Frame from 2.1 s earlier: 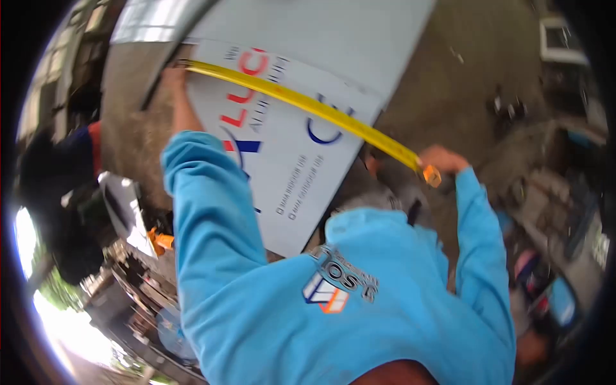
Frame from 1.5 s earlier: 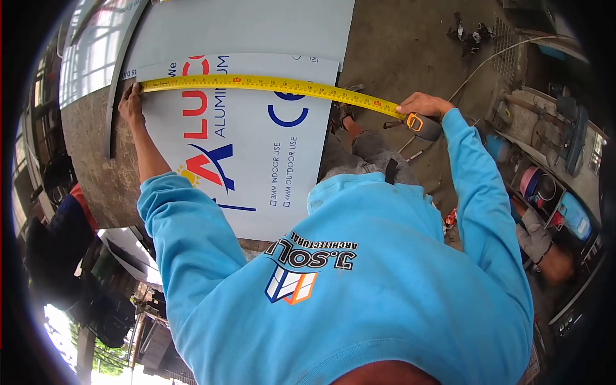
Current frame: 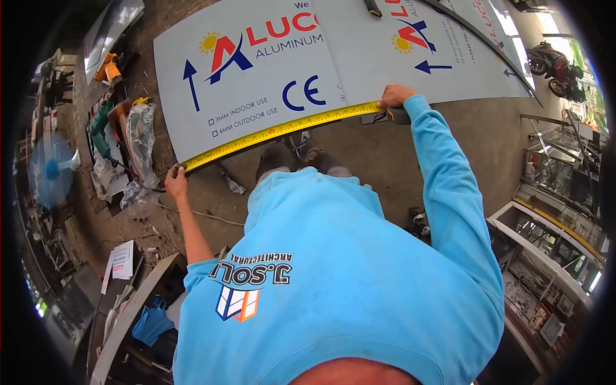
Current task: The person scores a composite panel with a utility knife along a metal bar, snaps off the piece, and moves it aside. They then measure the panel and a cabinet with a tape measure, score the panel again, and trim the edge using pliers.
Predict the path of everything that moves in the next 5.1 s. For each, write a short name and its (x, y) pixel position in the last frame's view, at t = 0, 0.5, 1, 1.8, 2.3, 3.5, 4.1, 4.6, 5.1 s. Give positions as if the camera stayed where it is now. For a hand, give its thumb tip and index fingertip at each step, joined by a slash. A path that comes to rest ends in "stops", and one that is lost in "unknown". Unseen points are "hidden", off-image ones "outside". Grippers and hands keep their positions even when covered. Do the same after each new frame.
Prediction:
orange and black tape measure with yellow blade: (398, 115) (374, 124) (341, 125) (317, 16) outside outside outside outside outside
black and yellow utility knife: (372, 7) (372, 7) (372, 7) (372, 7) (372, 7) (372, 7) (372, 7) (372, 7) outside
small square composite panel with logo: (250, 75) (249, 68) (237, 70) (236, 77) stops
left hand: (180, 167)/(175, 165) (181, 165)/(178, 163) (177, 172)/(174, 168) (138, 73)/(137, 69) (146, 50)/(143, 49) outside outside outside outside
right hand: (381, 106)/(386, 98) (356, 110)/(357, 108) (327, 114)/(334, 107) (300, 22)/(310, 26) outside outside outside outside outside

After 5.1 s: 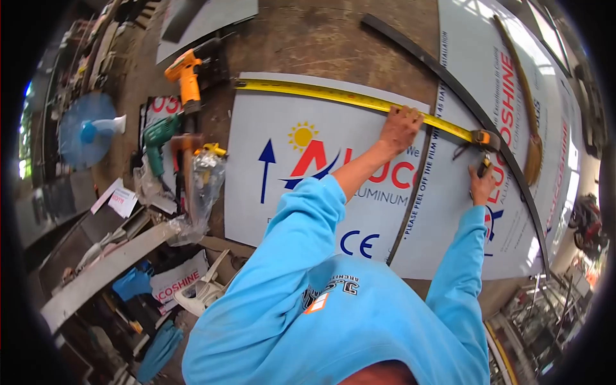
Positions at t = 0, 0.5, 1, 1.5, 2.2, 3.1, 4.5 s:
black and yellow utility knife: (484, 167) (463, 160) (466, 148) (457, 154) (434, 133) stops
right hand: (477, 167)/(496, 163) (464, 155)/(467, 145) (457, 138)/(467, 132) (452, 145)/(462, 137) (434, 143)/(442, 136) (431, 143)/(438, 132) (434, 141)/(434, 126)

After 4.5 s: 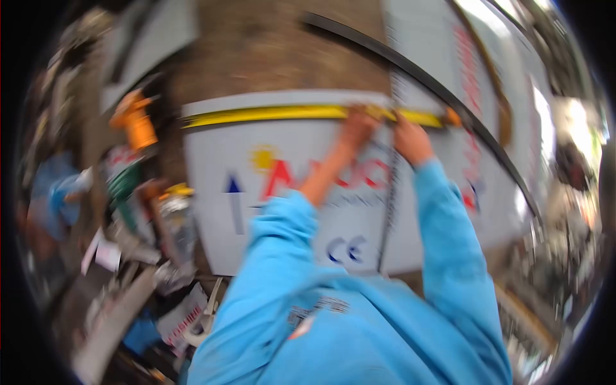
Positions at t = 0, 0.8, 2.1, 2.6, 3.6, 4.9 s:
orange and black tape measure with yellow blade: (458, 118) (454, 118) (458, 125) (425, 259) (436, 254) (434, 251)
black and yellow utility knife: (397, 119) (401, 114) hidden (470, 176) (470, 176) (459, 169)
left hand: (374, 119)/(379, 113) (372, 120)/(378, 107) (368, 120)/(375, 108) (337, 256)/(340, 247) (402, 267)/(408, 255) (407, 258)/(422, 248)
right hand: (399, 131)/(396, 115) (394, 123)/(389, 107) (445, 118)/(454, 105) (425, 242)/(438, 231) (426, 257)/(442, 241) (469, 163)/(474, 155)

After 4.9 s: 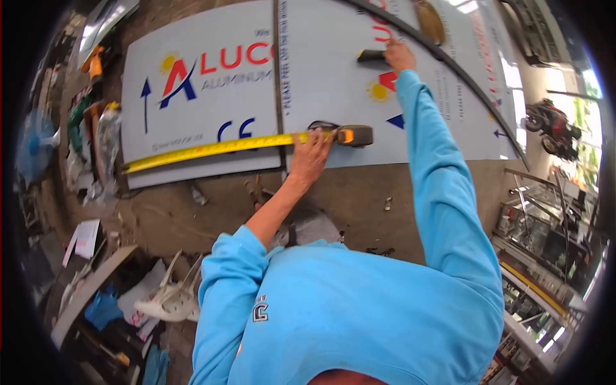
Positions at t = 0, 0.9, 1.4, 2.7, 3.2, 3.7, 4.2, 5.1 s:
black and yellow utility knife: (376, 57) (298, 155) (281, 152) (280, 148) (279, 142) (279, 142) (276, 150) (412, 90)
right hand: (384, 46)/(390, 41) (290, 151)/(295, 145) (275, 162)/(287, 144) (278, 158)/(286, 150) (276, 153)/(283, 146) (276, 153)/(283, 146) (273, 161)/(279, 151) (412, 91)/(418, 83)

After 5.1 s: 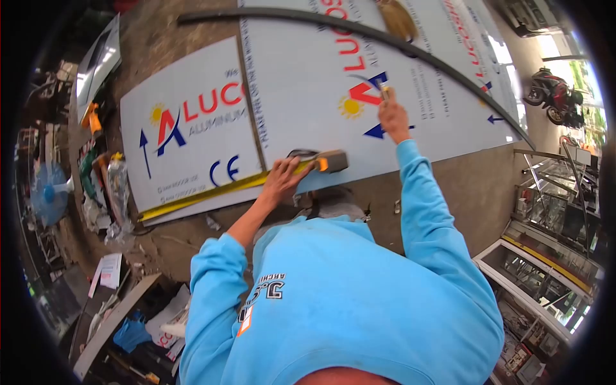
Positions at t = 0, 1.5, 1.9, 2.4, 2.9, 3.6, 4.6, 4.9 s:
orange and black tape measure with yellow blade: (331, 162) (367, 96) (390, 55) (383, 60) stops
long black metal bar: (414, 51) (414, 51) (414, 51) (371, 30) (244, 119) (232, 159) (254, 175) (253, 173)
left hand: (295, 176)/(312, 163) (288, 118)/(286, 107) (309, 77)/(298, 59) (223, 154)/(208, 144) (219, 70)/(199, 64) (241, 108)/(228, 81) (244, 92)/(231, 68) (246, 106)/(235, 78)
right hand: (384, 100)/(389, 89) (353, 96)/(357, 91) (388, 45)/(389, 44) (440, 67)/(433, 53) (335, 191)/(333, 156) (253, 232)/(267, 217) (251, 206)/(268, 194) (250, 203)/(269, 191)

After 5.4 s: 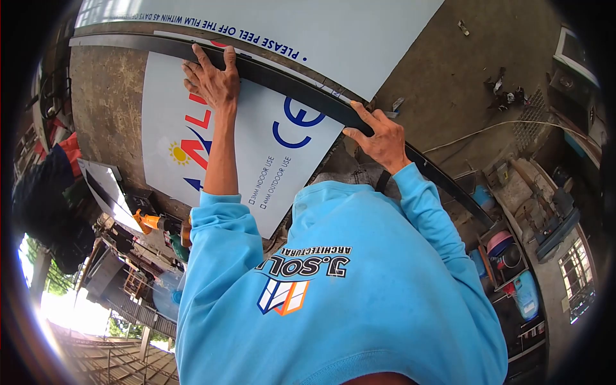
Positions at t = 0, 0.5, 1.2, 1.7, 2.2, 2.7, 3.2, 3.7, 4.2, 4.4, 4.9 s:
long black metal bar: (316, 98) (261, 79) (232, 67) (229, 66) (231, 64) (302, 81) (329, 96) (298, 89) (294, 89) (295, 92) (238, 78)
left hand: (235, 52)/(196, 47) (230, 50)/(191, 49) (232, 50)/(194, 48) (233, 50)/(195, 47) (233, 49)/(192, 49) (251, 75)/(194, 50) stops
right hand: (348, 132)/(355, 102) (349, 122)/(351, 100) (348, 121)/(349, 100) (347, 121)/(349, 99) (349, 122)/(349, 99) (350, 120)/(353, 98) (353, 119)/(361, 95) (348, 116)/(351, 100) (348, 115)/(350, 99) (350, 116)/(352, 102) outside

